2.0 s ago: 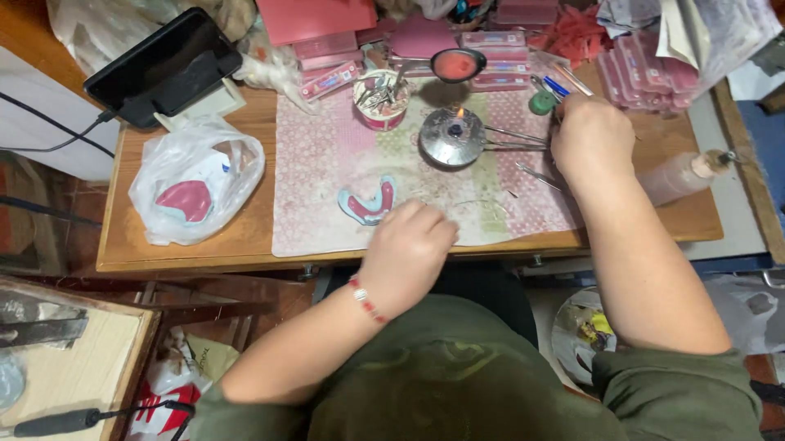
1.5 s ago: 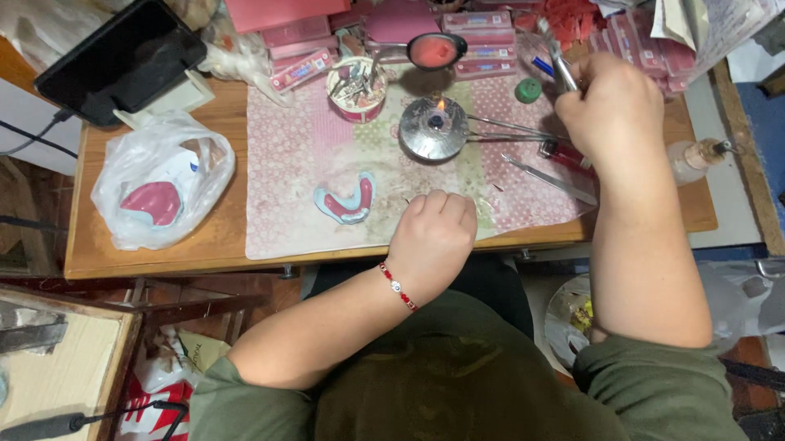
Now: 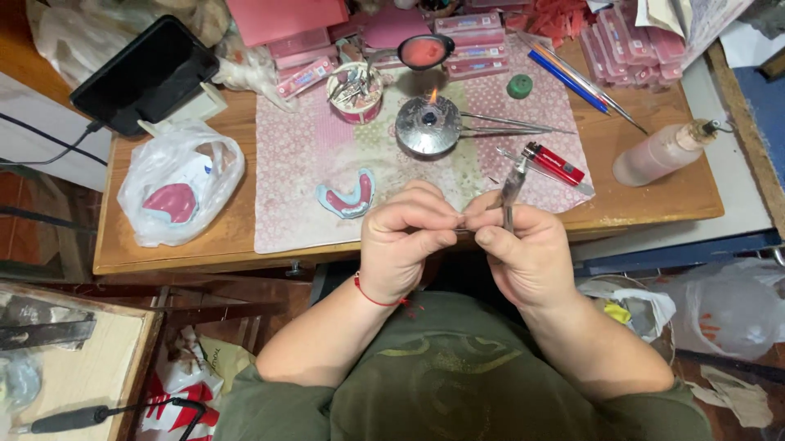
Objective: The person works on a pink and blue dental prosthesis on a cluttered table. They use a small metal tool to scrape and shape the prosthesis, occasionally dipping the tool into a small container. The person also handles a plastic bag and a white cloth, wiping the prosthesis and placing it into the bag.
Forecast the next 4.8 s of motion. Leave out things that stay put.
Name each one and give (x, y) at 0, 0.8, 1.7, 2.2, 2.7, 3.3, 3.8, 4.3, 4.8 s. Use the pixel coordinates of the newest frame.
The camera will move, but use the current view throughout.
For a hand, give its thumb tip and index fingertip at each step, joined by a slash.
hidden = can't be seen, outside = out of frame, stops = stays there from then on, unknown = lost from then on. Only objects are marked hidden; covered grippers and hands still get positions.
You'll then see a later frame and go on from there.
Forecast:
metal pliers: (512, 190) (484, 217) (483, 235) (490, 245) (488, 250) (488, 243) (484, 249) (555, 119) (527, 96)
thin metal wire: (464, 229) (455, 211) (473, 240) (480, 249) (480, 250) (488, 229) (481, 238) (402, 217) (345, 202)
left hand: (461, 236)/(454, 222) (447, 207)/(439, 204) (470, 245)/(462, 239) (474, 255)/(469, 250) (476, 253)/(470, 254) (471, 254)/(471, 248) (470, 253)/(472, 248) (365, 210)/(373, 213) (341, 203)/(340, 195)
right hand: (475, 235)/(473, 218) (469, 237)/(456, 230) (472, 237)/(460, 250) (471, 238)/(470, 258) (468, 243)/(471, 255) (465, 250)/(470, 247) (457, 254)/(468, 252) (546, 151)/(542, 141) (535, 119)/(539, 104)

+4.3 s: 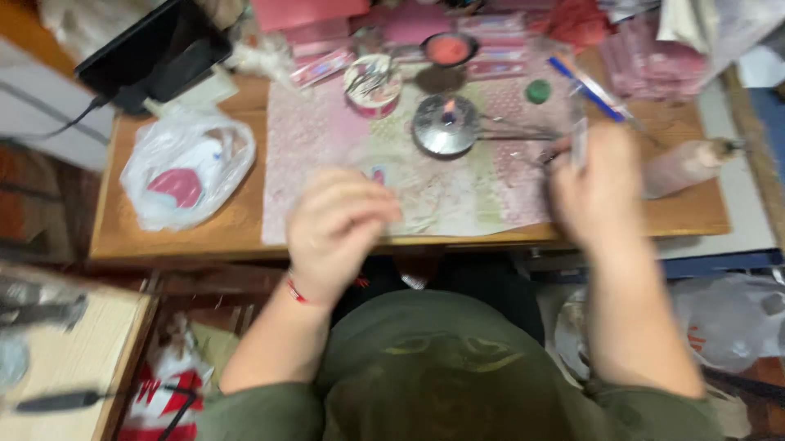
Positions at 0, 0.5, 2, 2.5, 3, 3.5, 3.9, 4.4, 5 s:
metal pliers: (578, 129) (562, 103) (575, 116) stops
pink and blue horseshoe-shaped dental model: (377, 180) (377, 180) (377, 180) (362, 184) (389, 161) (388, 163) (389, 164) (382, 176) (362, 210)
translucent plastic torch bottle: (681, 168) hidden (639, 173) (615, 186) (434, 212) (414, 217) (420, 216) (495, 199) (681, 166)
thin metal wire: (417, 218) (354, 198) hidden hidden hidden hidden hidden hidden hidden
left hand: (389, 211)/(397, 214) (356, 200)/(355, 192) (386, 228)/(314, 174) (374, 205)/(325, 161) (377, 200)/(348, 140) (380, 192)/(350, 143) (381, 196)/(353, 144) (398, 201)/(349, 151) (390, 246)/(334, 194)
right hand: (567, 160)/(563, 150) (559, 128)/(565, 113) (633, 168)/(636, 173) (582, 197)/(649, 162) (430, 235)/(451, 183) (415, 241)/(428, 191) (419, 240)/(431, 193) (477, 221)/(500, 177) (645, 180)/(698, 158)

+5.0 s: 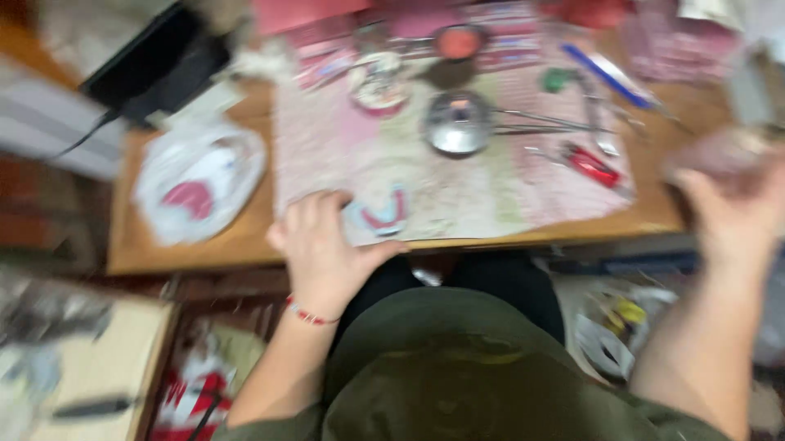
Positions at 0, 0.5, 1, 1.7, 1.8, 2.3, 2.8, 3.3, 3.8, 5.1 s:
pink and blue horseshoe-shaped dental model: (379, 216) (373, 218) (373, 218) (373, 218) (373, 218) (383, 227) (385, 227) (387, 222) (394, 211) (400, 205)
translucent plastic torch bottle: (718, 157) (689, 168) stops
thin metal wire: hidden hidden hidden (378, 243) (378, 239) (385, 216) hidden hidden hidden hidden
left hand: (409, 251)/(350, 200) (384, 215)/(338, 152) (333, 258)/(322, 240) (361, 255)/(373, 251) (361, 251)/(371, 246) (353, 236)/(364, 223) (400, 232)/(377, 214) (401, 230)/(385, 221) (394, 228)/(383, 224) (396, 219)/(379, 233)
right hand: (676, 172)/(736, 147) (581, 233)/(616, 221) (549, 222)/(564, 215) (390, 237)/(386, 234) (386, 234)/(391, 231) (386, 206)/(395, 204) (389, 215)/(402, 208) (390, 215)/(399, 210) (422, 208)/(399, 208) (418, 213)/(408, 220)

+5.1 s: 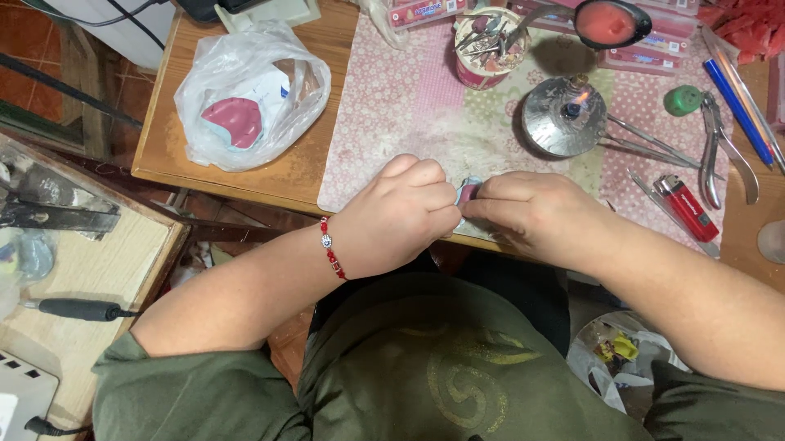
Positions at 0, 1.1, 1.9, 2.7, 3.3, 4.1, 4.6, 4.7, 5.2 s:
pink and blue horseshoe-shaped dental model: (466, 195) (460, 207) (448, 186) (440, 142) stops
black ladle of pink wax: (610, 23) (610, 23) (610, 23) (610, 23) (610, 23) (598, 53) (604, 49) (605, 47) (594, 43)
left hand: (463, 211)/(437, 221) (460, 231)/(444, 216) (459, 219)/(448, 137) (439, 190)/(428, 105) (502, 107)/outside (493, 108)/outside (516, 100)/outside (518, 90)/outside (511, 91)/outside
right hand: (484, 210)/(469, 213) (500, 186)/(483, 181) (749, 74)/(758, 48) (519, 263)/(540, 222) (665, 257)/(683, 256) (548, 139)/(613, 93) (781, 66)/(783, 65) (770, 34)/outside (763, 42)/outside

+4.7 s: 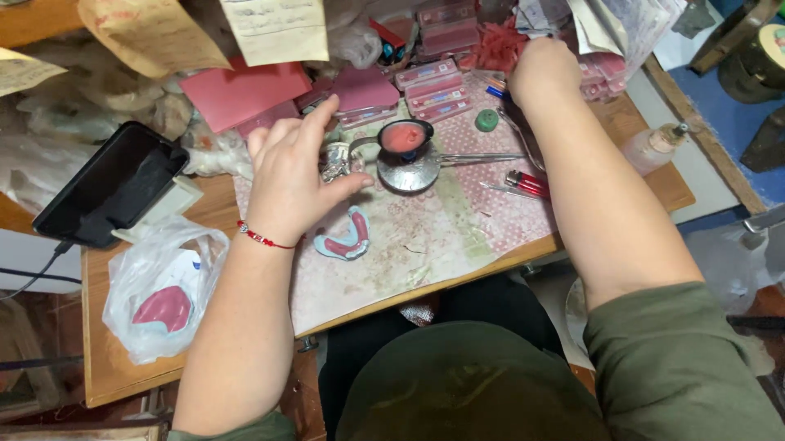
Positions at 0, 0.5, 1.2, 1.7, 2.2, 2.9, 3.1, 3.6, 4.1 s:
small strip of red wax: hidden hidden hidden hidden (417, 112) (408, 137) stops
left hand: (370, 183)/(336, 100) (367, 185)/(335, 110) (361, 180)/(336, 115) (365, 178)/(342, 119) (360, 176)/(346, 124) (359, 174)/(345, 130) stops
right hand: (515, 61)/(533, 63) (518, 65)/(535, 48) (508, 70)/(486, 59) (493, 70)/(492, 57) (414, 109)/(418, 102) (481, 60)/(476, 51) (480, 66)/(473, 63) (490, 51)/(502, 52) (485, 70)/(470, 62)

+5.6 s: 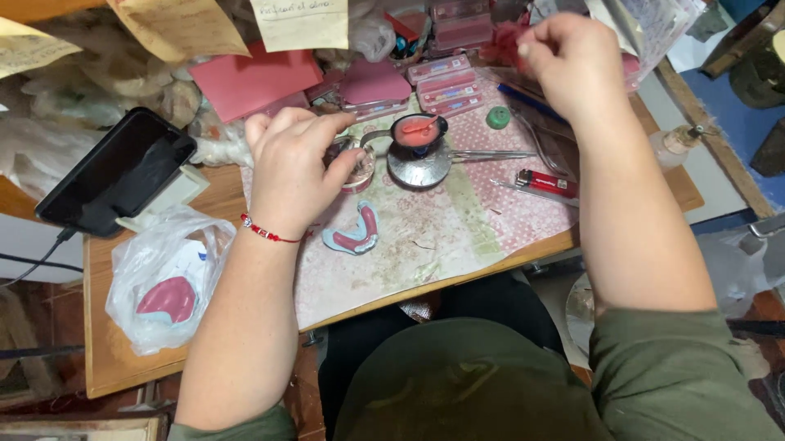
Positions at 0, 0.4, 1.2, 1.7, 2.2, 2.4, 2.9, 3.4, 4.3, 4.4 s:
pink and blue horseshoe-shaped dental model: (352, 233) (352, 233) (352, 233) (352, 233) (352, 233) (352, 233) (352, 233) (352, 233) (369, 236) (368, 237)
slim metal wax carving tool: hidden (581, 110) (581, 110) (581, 110) (581, 110) (581, 110) (564, 97) (552, 208) (488, 175) (488, 173)
left hand: (361, 153)/(351, 123) (351, 147)/(331, 114) (337, 275)/(324, 259) (341, 279)/(331, 265) (337, 275)/(327, 263) (336, 277)/(327, 265) (343, 277)/(336, 265) (341, 274)/(326, 256) (380, 262)/(355, 208) (380, 264)/(357, 209)
right hand: (526, 49)/(525, 50) (589, 166)/(573, 149) (583, 174)/(599, 201) (615, 193)/(610, 175) (608, 151)/(597, 140) (603, 143)/(607, 121) (622, 147)/(596, 139) (519, 200)/(514, 180) (491, 166)/(474, 156) (493, 165)/(474, 155)

